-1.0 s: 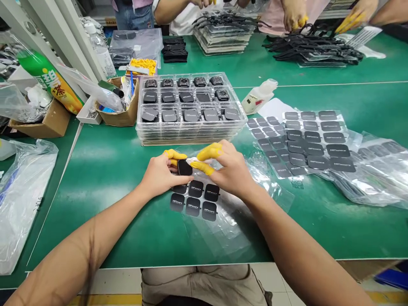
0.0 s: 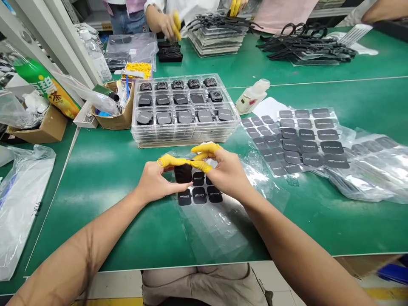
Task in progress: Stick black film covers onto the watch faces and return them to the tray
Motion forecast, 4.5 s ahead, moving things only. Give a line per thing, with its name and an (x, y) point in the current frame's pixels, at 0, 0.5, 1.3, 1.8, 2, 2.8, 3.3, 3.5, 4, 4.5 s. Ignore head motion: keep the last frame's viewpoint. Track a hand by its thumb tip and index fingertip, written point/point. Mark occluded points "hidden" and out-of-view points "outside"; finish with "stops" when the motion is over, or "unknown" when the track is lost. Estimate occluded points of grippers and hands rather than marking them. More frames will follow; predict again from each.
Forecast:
black square smartwatch body: (183, 173) (190, 183) (189, 186) (181, 172) (180, 173) (181, 171) (180, 172) (181, 172) stops
small white wiping cloth: (194, 160) (205, 152) (203, 149) stops
clear sheet of black film covers: (199, 188) (199, 188) (205, 182) (193, 179) (193, 179) (192, 180) stops
black film cover: hidden (195, 166) (196, 157) (186, 162) (185, 165) (183, 170) stops
black film cover: (198, 178) (198, 178) (207, 175) hidden hidden hidden hidden hidden hidden hidden
left hand: (191, 184)/(186, 165) (192, 191)/(192, 176) (194, 198)/(194, 178) (190, 181)/(184, 163) (191, 182)/(184, 164) stops
right hand: (192, 162)/(191, 154) (207, 146)/(207, 147) (200, 151)/(200, 153) (189, 164)/(194, 160) (187, 169)/(191, 161) (185, 168)/(191, 164) (183, 168)/(190, 163) (181, 169)/(188, 164) (181, 169)/(187, 165) (177, 173)/(188, 159)

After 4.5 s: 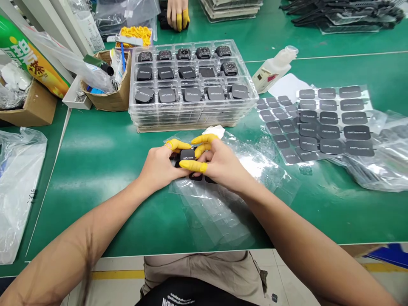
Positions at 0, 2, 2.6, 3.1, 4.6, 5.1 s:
black square smartwatch body: (187, 156) (206, 70) stops
black square smartwatch body: (229, 68) (226, 63) (183, 154) (185, 154) (185, 152) (180, 146)
small white wiping cloth: (214, 131) (214, 131) (214, 131) (214, 131) (205, 135) (209, 133)
clear sheet of black film covers: (197, 171) (193, 168) (195, 168) (195, 168) (195, 168) (193, 157)
black film cover: (187, 156) (206, 70) stops
black film cover: (211, 160) (211, 160) (211, 160) (211, 160) (211, 160) (211, 148)
black film cover: hidden (196, 157) (196, 157) (196, 157) (196, 157) (194, 147)
left hand: (194, 169)/(190, 151) (192, 165)/(190, 150) (194, 168)/(187, 138) (194, 166)/(189, 145) (194, 164)/(187, 148) (192, 157)/(181, 136)
right hand: (180, 159)/(193, 144) (218, 73)/(231, 52) (183, 162)/(184, 145) (205, 140)/(206, 140) (197, 139)/(201, 141) (208, 142)/(210, 130)

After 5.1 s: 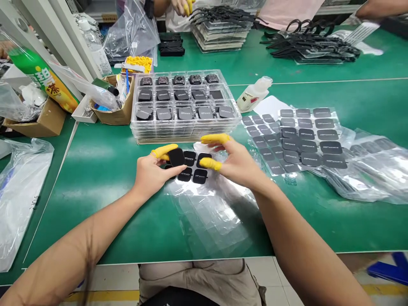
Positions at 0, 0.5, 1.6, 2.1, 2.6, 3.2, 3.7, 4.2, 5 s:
black square smartwatch body: (176, 157) (178, 158) (182, 165) (182, 165) (182, 166) (182, 166) (223, 83) (216, 92) (216, 92)
black square smartwatch body: (212, 78) (212, 78) (212, 78) (212, 78) (212, 78) (212, 78) (212, 78) (210, 78) (182, 164)
clear sheet of black film covers: (187, 167) (197, 162) (192, 177) (192, 177) (192, 177) (193, 180) (192, 175) stops
black film cover: (204, 160) (212, 151) (183, 165) (183, 166) (183, 166) (183, 164) (223, 83) (216, 92) (216, 92)
left hand: (187, 167)/(177, 148) (187, 167)/(177, 148) (189, 176)/(186, 156) (189, 176)/(185, 157) (189, 177)/(185, 157) (192, 179)/(187, 159) (191, 171)/(184, 157) (186, 167)/(185, 157) (192, 177)/(184, 156)
right hand: (201, 154)/(203, 143) (209, 140)/(209, 140) (181, 164)/(189, 160) (181, 163)/(189, 160) (180, 163)/(189, 158) (176, 166)/(187, 160) (221, 74)/(227, 79) (202, 83)/(212, 77) (177, 158)/(179, 161)

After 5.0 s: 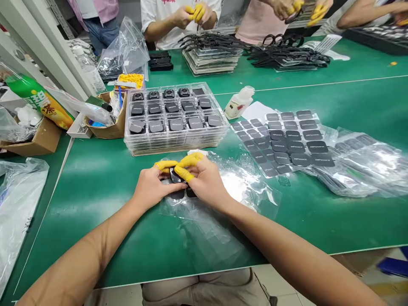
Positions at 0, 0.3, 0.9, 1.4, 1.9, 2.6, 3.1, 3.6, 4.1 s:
small white wiping cloth: (196, 153) (196, 153) (181, 161) (185, 165) (175, 163) (180, 166) (185, 154) (193, 152) (193, 152)
clear sheet of black film covers: (191, 187) (191, 187) (191, 187) (191, 187) (191, 187) (191, 187) (191, 187) (188, 175) (190, 176)
black film cover: (189, 174) (189, 174) (189, 174) (189, 174) (189, 174) (189, 174) (189, 174) (188, 165) (189, 168)
right hand: (171, 169)/(174, 171) (204, 155)/(208, 153) (180, 172)/(175, 172) (190, 161)/(188, 161) (176, 172)/(176, 170) (178, 168)/(182, 169) (187, 157)/(189, 157) (188, 160)/(190, 158) (191, 166)/(196, 159)

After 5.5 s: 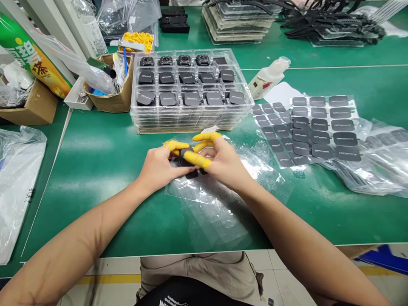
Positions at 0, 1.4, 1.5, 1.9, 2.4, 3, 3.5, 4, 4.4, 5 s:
black square smartwatch body: (186, 156) hidden hidden (220, 57) stops
black square smartwatch body: (202, 59) (201, 64) (199, 75) (189, 139) (182, 155) (182, 157) (179, 153) (188, 167) (188, 165) (190, 168)
small white wiping cloth: (209, 130) (209, 130) (209, 130) (210, 131) (210, 133) (194, 149) (192, 139) (214, 133) stops
clear sheet of black film covers: (193, 169) (190, 160) (191, 162) (195, 166) (195, 166) (195, 166) (195, 166) (208, 156) (209, 157) (214, 151)
black film cover: (187, 156) hidden hidden (220, 57) stops
black film cover: hidden hidden hidden hidden hidden hidden hidden (192, 148) (192, 145) (217, 121)
left hand: (193, 170)/(190, 150) (178, 155)/(188, 152) (177, 154)/(188, 153) (195, 167)/(185, 142) (195, 166)/(184, 147) (191, 169)/(184, 152) (192, 166)/(182, 149) (198, 177)/(191, 158) (197, 177)/(191, 159) (199, 181)/(193, 159)
right hand: (181, 160)/(190, 144) (197, 67)/(202, 63) unknown

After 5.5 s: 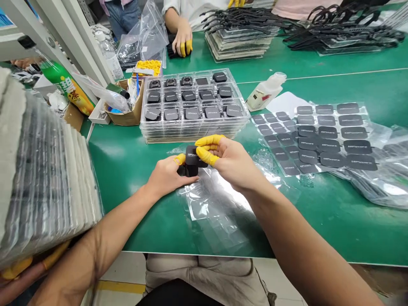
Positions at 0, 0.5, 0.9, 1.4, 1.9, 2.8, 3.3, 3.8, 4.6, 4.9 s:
black square smartwatch body: (191, 169) (211, 150) (215, 154) (215, 155) (216, 155) (219, 157) (218, 66) (215, 69) (211, 74) (211, 74)
black square smartwatch body: (186, 81) (186, 81) (186, 81) (186, 81) (186, 81) (186, 81) (186, 81) (192, 105) (204, 160) (203, 152)
clear sheet of black film covers: (201, 161) (221, 143) (226, 149) hidden hidden hidden (216, 148) (209, 151) (214, 148) (216, 147)
black film cover: (193, 156) (227, 150) (233, 151) (224, 154) (225, 154) (220, 157) (218, 66) (215, 69) (211, 74) (211, 74)
left hand: (197, 178)/(191, 163) (224, 162)/(211, 145) (228, 166)/(215, 148) (225, 167)/(216, 149) (226, 168)/(218, 150) (225, 169)/(216, 154) (202, 158)/(205, 149) (200, 159)/(202, 153) (214, 171)/(204, 152) (214, 165)/(200, 146)
right hand: (191, 150)/(195, 147) (230, 146)/(228, 141) (234, 146)/(231, 145) (225, 149)/(225, 150) (224, 151)/(225, 150) (215, 150)/(215, 145) (216, 64)/(215, 66) unknown

